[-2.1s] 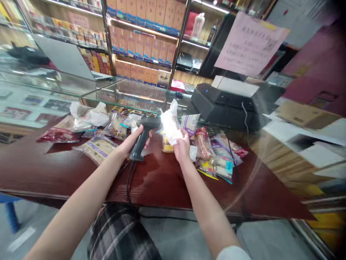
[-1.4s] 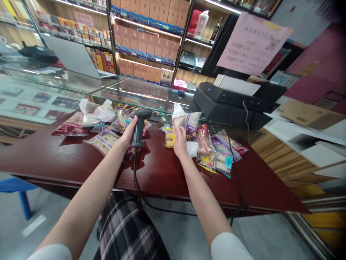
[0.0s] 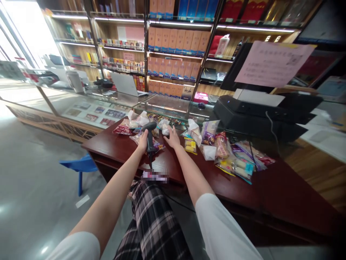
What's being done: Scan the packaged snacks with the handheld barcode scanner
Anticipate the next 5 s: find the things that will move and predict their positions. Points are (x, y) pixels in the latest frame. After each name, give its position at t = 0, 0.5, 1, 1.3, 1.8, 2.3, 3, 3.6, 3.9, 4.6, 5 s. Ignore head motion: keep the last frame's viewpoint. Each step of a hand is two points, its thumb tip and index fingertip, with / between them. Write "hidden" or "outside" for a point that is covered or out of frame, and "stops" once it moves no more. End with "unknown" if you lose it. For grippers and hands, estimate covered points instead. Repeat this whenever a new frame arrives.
black handheld barcode scanner: (150, 135) (149, 134) (163, 124) (161, 126) (163, 130) (165, 130) (164, 130) (162, 127) (162, 127) (157, 123) (158, 122)
white-wrapped sandwich cake: (165, 128) (177, 126) (183, 126) (179, 125) (179, 126) (180, 125) (183, 124) (178, 124) stops
clear and purple bread packet: (151, 144) (151, 144) (151, 144) (151, 144) (151, 144) (151, 144) (151, 144) (151, 144) (151, 144) (154, 147) (163, 143)
left hand: (148, 127)/(151, 136) (147, 128)/(151, 135) (165, 117)/(167, 125) (160, 120)/(166, 127) (164, 123)/(170, 131) (165, 124)/(171, 131) (164, 123)/(170, 130) (163, 121)/(168, 127) (162, 121)/(168, 128) (156, 117)/(164, 120) (156, 118)/(162, 120)
right hand: (165, 137)/(167, 130) (176, 132)/(179, 130) (185, 132)/(184, 130) (182, 134)/(183, 131) (182, 133)/(183, 130) (182, 134)/(183, 131) (184, 131)/(183, 130) (178, 130)/(176, 128) (171, 132)/(168, 130) (158, 146)/(159, 145) (165, 136)/(165, 137)

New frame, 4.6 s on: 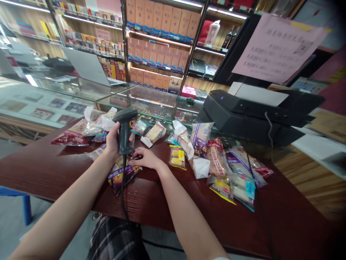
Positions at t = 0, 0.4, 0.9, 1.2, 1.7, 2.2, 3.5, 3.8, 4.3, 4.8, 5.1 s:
black handheld barcode scanner: (124, 129) (125, 129) (120, 128) (117, 127) (121, 130) (122, 130) (120, 129) (120, 130) (126, 131) (131, 137) (133, 139)
clear and purple bread packet: (119, 169) (135, 160) (142, 153) (142, 149) (147, 145) (147, 141) (138, 142) (146, 135) (159, 129) stops
left hand: (121, 121)/(136, 123) (121, 122)/(133, 124) (114, 118)/(131, 120) (109, 118)/(126, 117) (112, 119)/(131, 119) (120, 120)/(132, 122) (116, 120)/(130, 121) (115, 119)/(129, 122) (122, 120)/(135, 124) (131, 125)/(142, 134) (131, 126)/(144, 136)
right hand: (128, 164)/(131, 161) (139, 146)/(141, 148) (150, 141)/(152, 142) (155, 140)/(154, 140) (161, 138)/(157, 135) (158, 138)/(158, 134) (140, 147)/(141, 139) (153, 138)/(152, 136) (167, 136)/(159, 134) (170, 136)/(163, 134) (167, 137)/(164, 137)

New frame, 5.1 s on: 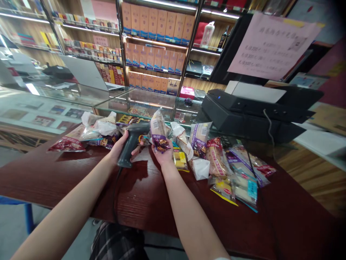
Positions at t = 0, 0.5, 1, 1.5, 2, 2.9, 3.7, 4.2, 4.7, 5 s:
black handheld barcode scanner: (131, 142) (131, 141) (129, 136) (125, 136) (123, 134) (130, 140) (127, 139) (115, 129) (103, 128) (103, 128)
clear and purple bread packet: (159, 131) (157, 131) (160, 129) (157, 160) stops
small clear and teal snack packet: (140, 131) (140, 131) (140, 131) (140, 131) (148, 130) (157, 130) (158, 133) (183, 134) stops
clear and purple bread packet: (136, 136) (136, 136) (136, 136) (136, 136) (136, 136) (136, 136) (136, 136) (136, 136) (125, 132) (135, 131)
left hand: (128, 129)/(142, 139) (128, 129)/(142, 137) (125, 128)/(136, 134) (121, 125)/(127, 132) (121, 125)/(124, 130) (130, 130)/(139, 136) (125, 127)/(137, 136) (109, 121)/(120, 124) (94, 121)/(107, 125) (95, 120)/(108, 125)
right hand: (165, 139)/(162, 138) (164, 139)/(162, 139) (164, 137)/(170, 128) (149, 142)/(147, 131) (151, 134)/(155, 131) (162, 136)/(159, 136) (163, 135)/(159, 135) (181, 142)/(182, 140) (120, 142)/(131, 132) (135, 136)/(138, 131)

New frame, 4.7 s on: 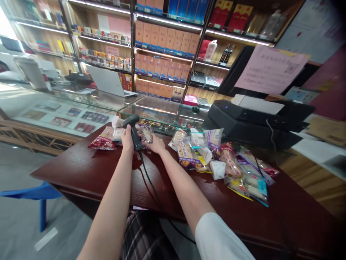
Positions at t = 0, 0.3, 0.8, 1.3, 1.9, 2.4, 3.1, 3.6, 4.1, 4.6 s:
black handheld barcode scanner: (133, 130) (133, 130) (151, 138) (156, 141) (158, 142) (159, 141) (131, 126) (138, 131) (137, 129) (128, 127)
clear and purple bread packet: (145, 134) (154, 133) (177, 126) (180, 126) (177, 127) (176, 126) (175, 126) (192, 137) (181, 140) (179, 141)
left hand: (128, 123)/(135, 128) (129, 123)/(136, 127) (151, 128)/(157, 137) (157, 132)/(162, 139) (161, 134)/(165, 143) (161, 133)/(165, 142) (132, 124)/(129, 127) (140, 129)/(139, 134) (138, 128)/(138, 132) (127, 126)/(127, 127)
right hand: (143, 143)/(150, 134) (155, 138)/(156, 134) (183, 130)/(179, 128) (183, 130)/(178, 126) (182, 131)/(177, 128) (183, 131)/(179, 128) (183, 129)/(180, 126) (190, 137)/(189, 133) (160, 146)/(156, 136) (160, 145)/(166, 131)

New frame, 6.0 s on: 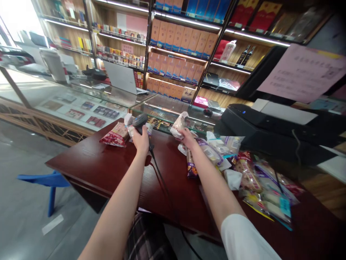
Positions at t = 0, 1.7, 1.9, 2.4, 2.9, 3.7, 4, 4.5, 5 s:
black handheld barcode scanner: (142, 125) (167, 142) (167, 142) (170, 142) (169, 142) (151, 129) (137, 123) (139, 129) (135, 127)
white-wrapped sandwich cake: (180, 126) hidden (200, 119) (199, 118) (198, 118) (191, 122) (183, 131) (196, 136) (196, 136)
clear and purple bread packet: (145, 133) (145, 133) (145, 133) (145, 133) (145, 133) (145, 133) (145, 133) (150, 135) (154, 136)
left hand: (144, 125)/(143, 127) (170, 134)/(173, 142) (170, 134)/(173, 140) (172, 134)/(175, 143) (172, 135)/(175, 143) (154, 124)/(152, 129) (141, 123)/(137, 127) (139, 124)/(142, 129) (134, 124)/(135, 127)

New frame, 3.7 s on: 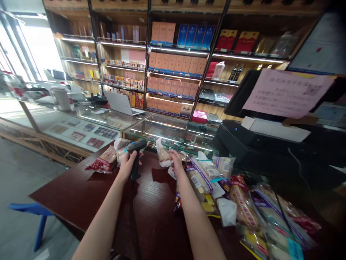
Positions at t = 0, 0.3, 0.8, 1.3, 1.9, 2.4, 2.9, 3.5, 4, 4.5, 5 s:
black handheld barcode scanner: (136, 155) (124, 148) (128, 154) (123, 152) (134, 153) (133, 154) (141, 161) (137, 162) (138, 161) (138, 161) (135, 159)
white-wrapped sandwich cake: (163, 153) (159, 162) (165, 171) (165, 171) (165, 171) (165, 171) hidden hidden hidden hidden hidden
clear and purple bread packet: (136, 155) (136, 155) (140, 159) (144, 159) (161, 147) (159, 155) (161, 155) (155, 160) stops
left hand: (137, 151)/(138, 154) (127, 149)/(125, 152) (127, 150)/(131, 153) (122, 149)/(124, 152) (132, 149)/(135, 151) (131, 148)/(134, 151) (143, 152)/(146, 160) (140, 151)/(142, 158) (143, 153)/(143, 158) (140, 152)/(142, 158) unknown
right hand: (170, 155)/(168, 153) (166, 159)/(165, 160) (148, 167)/(143, 158) (155, 159)/(152, 159) (173, 150)/(171, 150) (173, 151)/(171, 150) (172, 151)/(166, 154) (158, 158)/(153, 161) stops

